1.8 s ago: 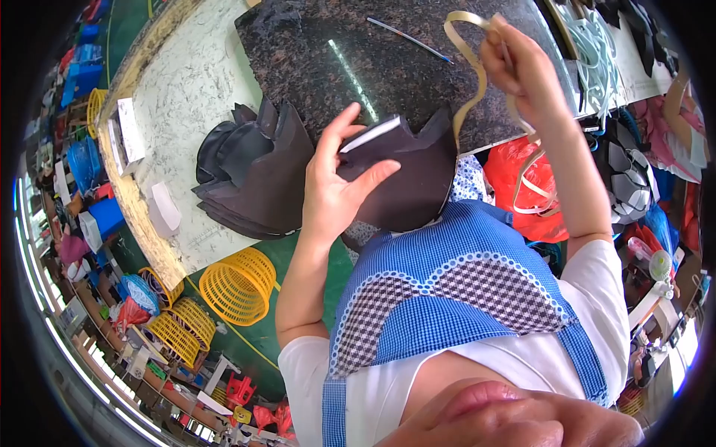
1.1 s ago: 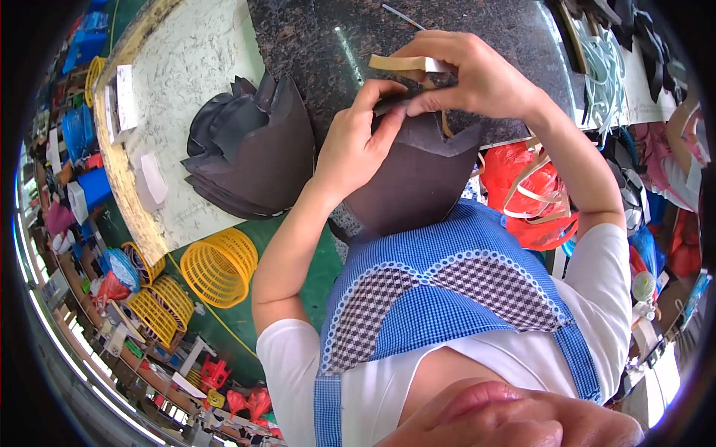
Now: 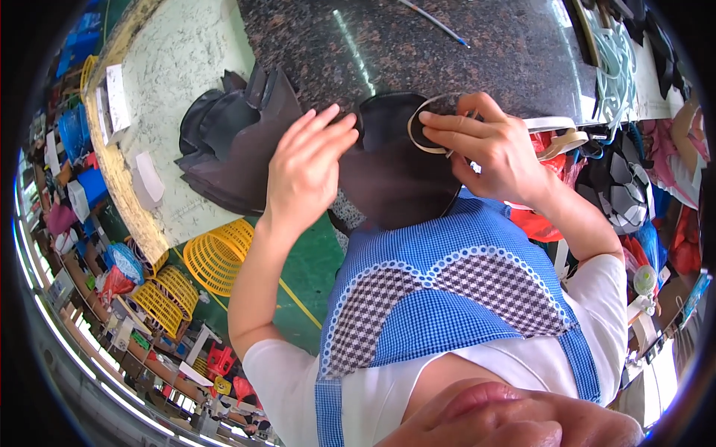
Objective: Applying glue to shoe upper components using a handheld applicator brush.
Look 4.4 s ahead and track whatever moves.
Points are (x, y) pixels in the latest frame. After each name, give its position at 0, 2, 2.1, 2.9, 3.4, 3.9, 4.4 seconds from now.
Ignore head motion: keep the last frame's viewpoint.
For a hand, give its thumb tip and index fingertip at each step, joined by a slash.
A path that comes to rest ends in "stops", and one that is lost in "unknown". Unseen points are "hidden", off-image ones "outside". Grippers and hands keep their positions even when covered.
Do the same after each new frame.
single black shoe upper piece: (401, 165) (392, 138) (396, 136) (399, 141) (391, 137) (366, 133) (241, 128)
long beige tape backing strip: (537, 123) (547, 110) stops
thin silver pen with blue tip: (436, 22) (436, 22) (436, 22) (436, 22) (436, 22) (436, 22) outside
left hand: (333, 151)/(351, 124) (389, 130)/(375, 89) (382, 127)/(363, 86) (376, 105)/(368, 79) (340, 112)/(339, 100) (306, 112)/(289, 105) (215, 121)/(210, 112)
right hand: (466, 151)/(438, 130) (419, 93)/(394, 47) (426, 100)/(398, 52) (413, 85)/(394, 74) (429, 127)/(410, 97) (474, 25)/(465, 13) (453, 5)/outside

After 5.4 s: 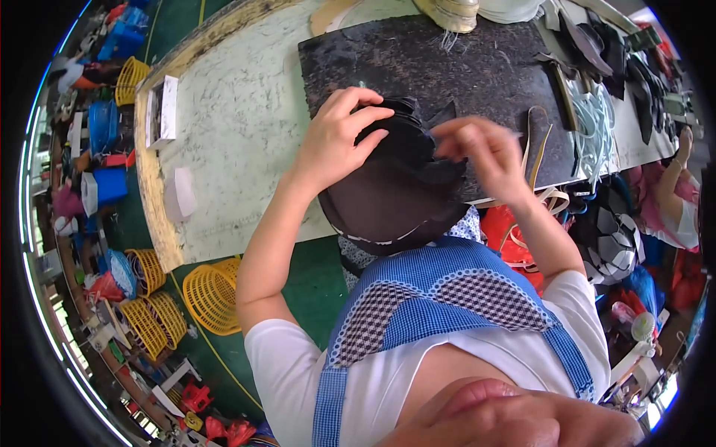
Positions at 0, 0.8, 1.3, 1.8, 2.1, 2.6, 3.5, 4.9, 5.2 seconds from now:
stack of black shoe upper pieces: (392, 179) (404, 186) (405, 176) (405, 182) (404, 186) (403, 184) (400, 178) (404, 179) (395, 184)
thin silver pen with blue tip: (453, 136) (451, 145) (511, 105) (494, 111) (449, 149) (430, 123) (480, 77) (429, 93) (403, 10)
left hand: (384, 134)/(393, 115) (382, 160)/(387, 155) (384, 179)/(395, 164) (389, 203)/(399, 179) (387, 208)/(400, 179) (387, 197)/(391, 168) (382, 186)/(382, 158) (379, 166)/(389, 136) (353, 182)/(358, 145)
right hand: (470, 128)/(447, 129) (440, 143)/(435, 144) (488, 111)/(471, 126) (465, 120)/(453, 139) (430, 149)/(425, 151) (413, 140)/(410, 136) (448, 91)/(439, 104) (412, 111)/(412, 108) (411, 40)/(411, 10)

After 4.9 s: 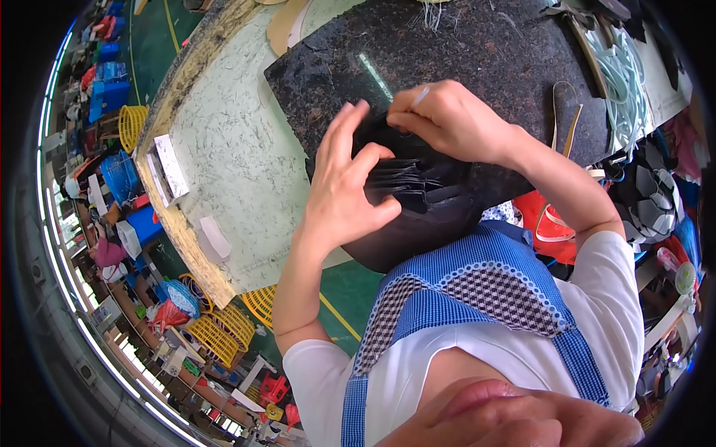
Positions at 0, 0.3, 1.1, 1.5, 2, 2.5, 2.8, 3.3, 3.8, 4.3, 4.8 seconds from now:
stack of black shoe upper pieces: (414, 196) (405, 203) (379, 181) (355, 119) (325, 111) (370, 122) (472, 101) (501, 131) (430, 120) (434, 86) (597, 9)
thin silver pen with blue tip: (414, 103) (344, 11) hidden hidden hidden hidden hidden hidden hidden hidden hidden
thin pale tying band: hidden hidden hidden hidden hidden (626, 61) (613, 40) (578, 70) (476, 105) (499, 100) hidden
left hand: (384, 190)/(385, 157) (359, 218)/(353, 181) (326, 189)/(278, 154) (332, 161)/(306, 131) (297, 142)/(316, 108) (353, 134)/(374, 96) (470, 136)/(457, 83) (469, 132)/(466, 96) (410, 124)/(391, 89) (410, 96)/(399, 64) (482, 127)/(465, 87)
right hand: (404, 119)/(403, 114) (376, 34)/outside (440, 184)/(406, 115) (418, 155)/(416, 109) (601, 83)/(603, 78) (633, 67)/(628, 67) (611, 48)/(613, 46) (611, 73)/(581, 61) (561, 152)/(560, 131) (577, 178)/(570, 144) unknown

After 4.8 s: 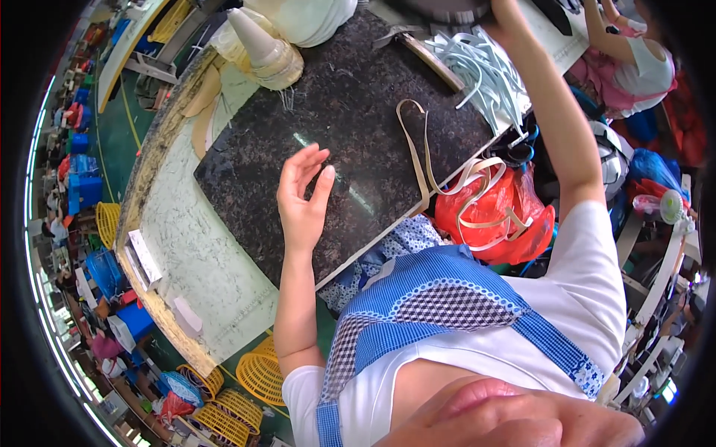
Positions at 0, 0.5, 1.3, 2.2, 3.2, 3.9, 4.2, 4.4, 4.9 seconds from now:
stack of black shoe upper pieces: (442, 9) hidden hidden outside stops
long beige tape backing strip: (436, 184) (436, 184) (455, 269) (484, 267) (513, 350) hidden hidden hidden hidden
red plastic bag: (492, 215) (492, 215) (492, 215) (492, 215) (492, 215) (499, 221) (479, 215) (488, 221) (502, 245)
left hand: (337, 173)/(317, 147) (348, 189)/(340, 172) (434, 277)/(434, 263) (466, 174)/(487, 162) (446, 286)/(464, 266) (423, 203)/(438, 187) (360, 187)/(353, 156) (356, 197)/(351, 170) (355, 225)/(352, 197)
right hand: outside (445, 108)/(459, 87) (490, 277)/(488, 270) (504, 316)/(501, 312) (505, 365)/(509, 370) (447, 249)/(465, 221) (499, 240)/(502, 238) (494, 246)/(495, 245) (587, 151)/(591, 147)

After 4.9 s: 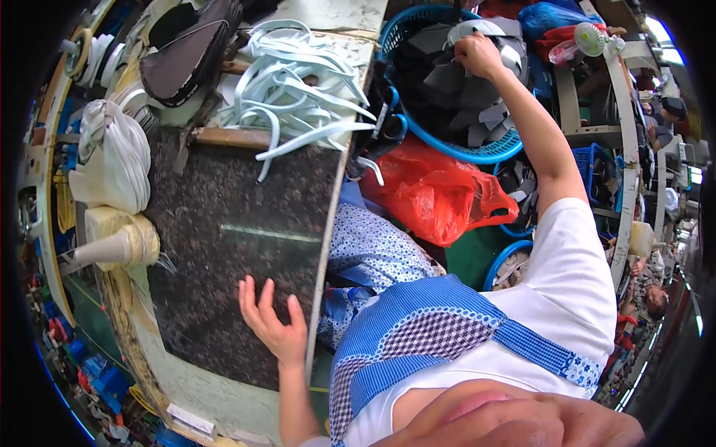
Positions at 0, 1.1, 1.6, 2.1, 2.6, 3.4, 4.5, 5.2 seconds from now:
stack of grey shoe uppers with pale patches: (475, 61) (475, 61) (475, 61) (475, 61) (455, 66) (456, 55) (451, 77) (517, 54)
left hand: (289, 298)/(269, 283) (302, 295)/(284, 283) (313, 328)/(295, 315) (279, 297)/(267, 284) (416, 175)/(419, 164) (455, 146)/(453, 146) (428, 180)/(426, 177) (493, 82)/(461, 49)
right hand: (458, 56)/(460, 49) (465, 31)/(450, 33) (325, 205)/(308, 194) (299, 131)/(286, 118) (504, 70)/(492, 37) (518, 23)/outside (478, 70)/(464, 36) (566, 16)/(542, 28)

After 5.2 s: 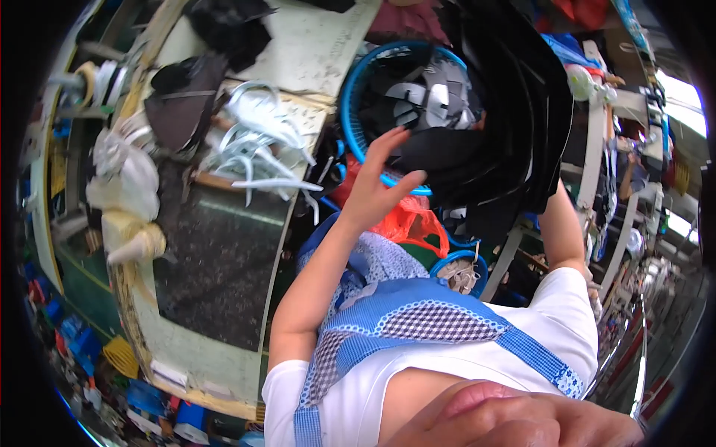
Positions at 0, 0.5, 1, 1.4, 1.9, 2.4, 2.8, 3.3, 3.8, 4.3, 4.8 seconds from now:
stack of grey shoe uppers with pale patches: (498, 117) (198, 279) (177, 335) (177, 332) (185, 288) (195, 284) (209, 279) (202, 288) (203, 287) (206, 284) (197, 290)
cone-shaped glue pot cap: (139, 246) (139, 246) (139, 246) (139, 246) (139, 246) (139, 246) (151, 212) (141, 198) (110, 198) (113, 212) (113, 212)
yellow glue applicator brush: hidden hidden hidden hidden hidden hidden hidden hidden (151, 211) (144, 205) (156, 179)
left hand: (431, 177)/(419, 135) (237, 316)/(236, 280) (222, 348)/(207, 328) (208, 335)/(201, 315) (220, 303)/(217, 288) (183, 287)/(174, 293) (183, 298)/(179, 298) (190, 293)/(177, 300) (181, 299)/(180, 301) (181, 298)/(185, 294) (186, 295)/(176, 302)
right hand: (546, 116)/(524, 111) (225, 308)/(173, 261) (198, 361)/(153, 338) (170, 374)/(124, 350) (198, 310)/(157, 300) (205, 295)/(170, 274) (153, 216)/(124, 204) (124, 194)/(132, 189) (98, 204)/(108, 180) (138, 210)/(141, 200) (151, 183)/(158, 178)

